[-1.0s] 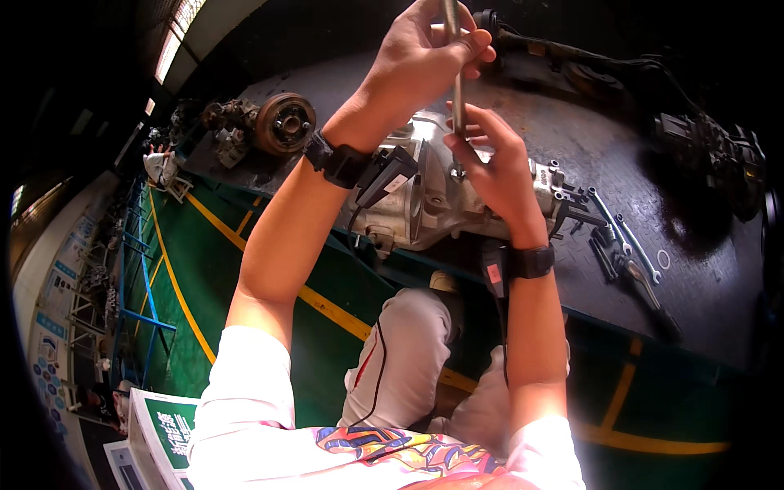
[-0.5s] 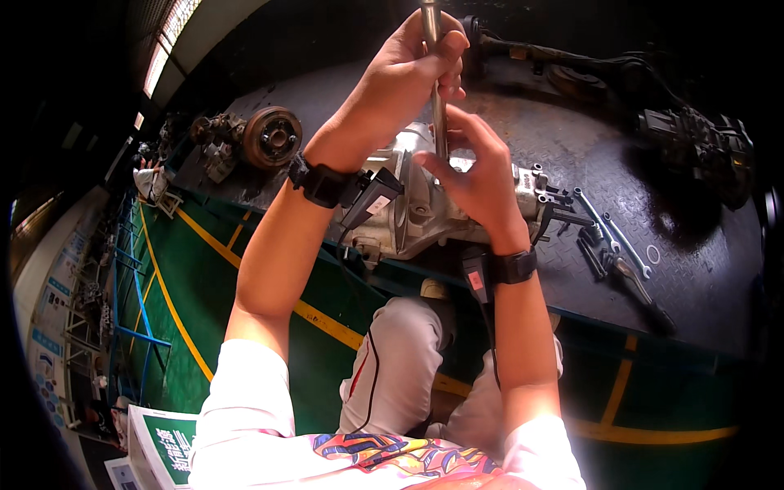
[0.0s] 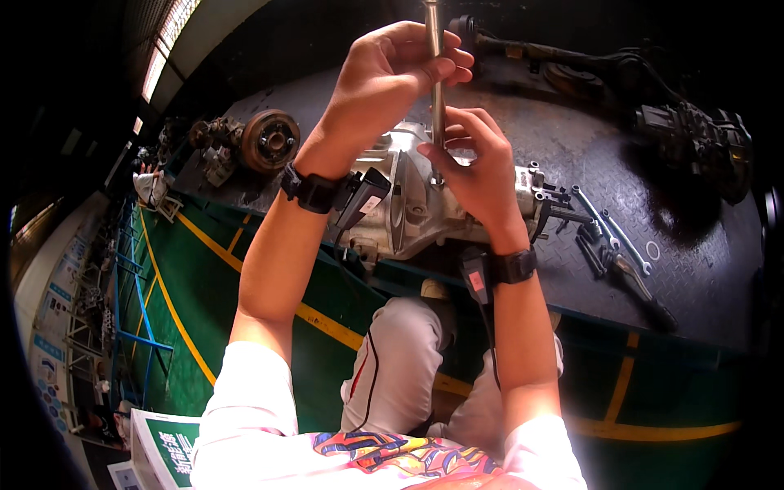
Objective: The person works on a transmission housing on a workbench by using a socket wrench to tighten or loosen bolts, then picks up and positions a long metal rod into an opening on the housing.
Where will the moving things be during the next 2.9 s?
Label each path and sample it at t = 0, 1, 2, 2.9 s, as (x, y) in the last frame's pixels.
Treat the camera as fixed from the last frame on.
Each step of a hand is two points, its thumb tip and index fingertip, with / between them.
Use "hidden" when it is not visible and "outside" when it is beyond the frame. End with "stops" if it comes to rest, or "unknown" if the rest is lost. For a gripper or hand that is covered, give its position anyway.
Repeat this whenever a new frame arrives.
long metal socket wrench: (437, 86) (415, 78) (444, 83) (403, 71)
left hand: (448, 60)/(456, 51) (418, 37)/(431, 51) (464, 100)/(459, 78) (417, 56)/(406, 42)
right hand: (431, 147)/(438, 112) (433, 156)/(431, 130) (427, 158)/(435, 136) (440, 175)/(438, 157)

